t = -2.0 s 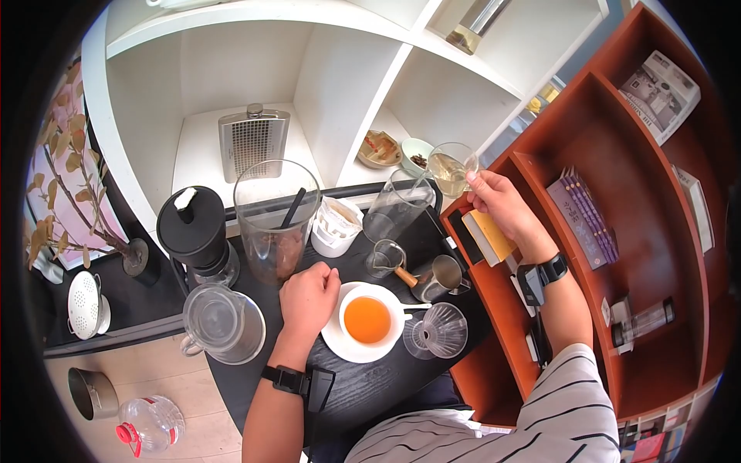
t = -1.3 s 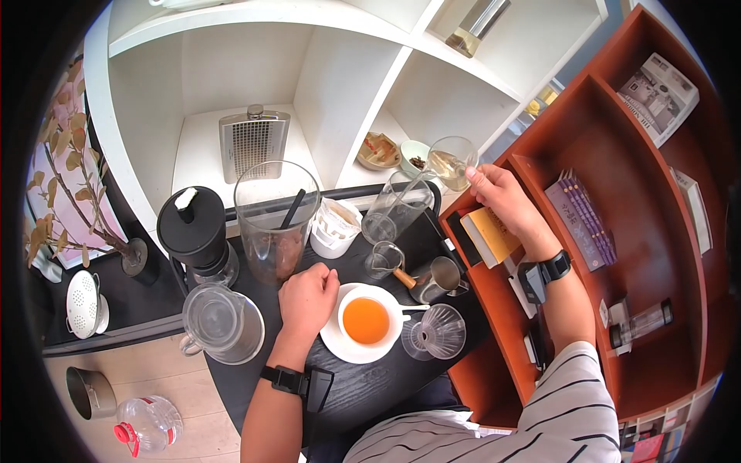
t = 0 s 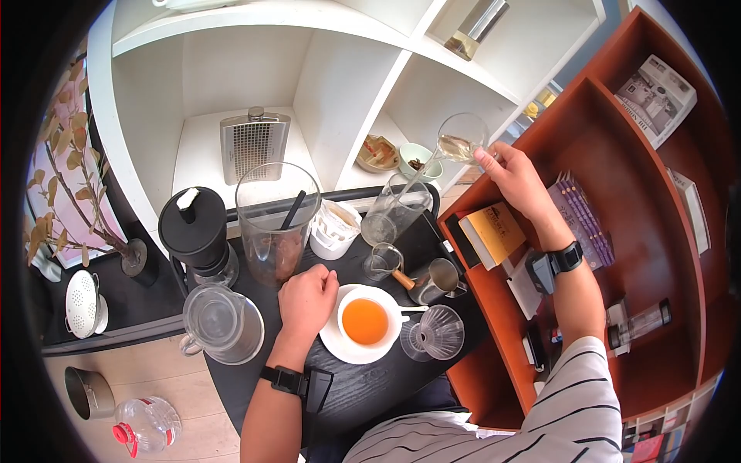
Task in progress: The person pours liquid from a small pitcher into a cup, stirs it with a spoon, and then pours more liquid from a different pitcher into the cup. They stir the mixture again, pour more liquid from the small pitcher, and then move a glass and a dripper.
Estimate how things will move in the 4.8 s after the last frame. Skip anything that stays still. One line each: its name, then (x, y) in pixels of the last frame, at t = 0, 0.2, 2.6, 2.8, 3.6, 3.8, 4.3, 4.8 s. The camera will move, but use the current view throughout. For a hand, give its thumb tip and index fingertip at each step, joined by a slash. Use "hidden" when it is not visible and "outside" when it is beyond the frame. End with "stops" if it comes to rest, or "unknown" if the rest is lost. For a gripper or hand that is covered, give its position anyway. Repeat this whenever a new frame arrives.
small clear glass cup with handle: (461, 139) (460, 141) (426, 214) stops
right hand: (474, 152)/(488, 167) (472, 153)/(487, 167) (443, 217)/(439, 228) (440, 217)/(434, 227) (478, 264)/(473, 282) (468, 282)/(465, 299) (457, 291)/(461, 299) (459, 290)/(461, 295)

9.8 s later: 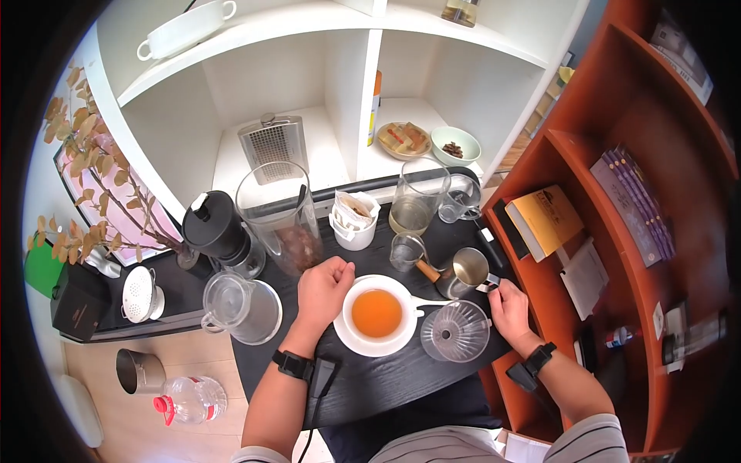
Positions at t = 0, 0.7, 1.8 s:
clear ribbed coffee dripper: (455, 331) (455, 331) (512, 286)
right hand: (492, 288)/(497, 293) (498, 303)/(490, 303) (550, 273)/(537, 285)

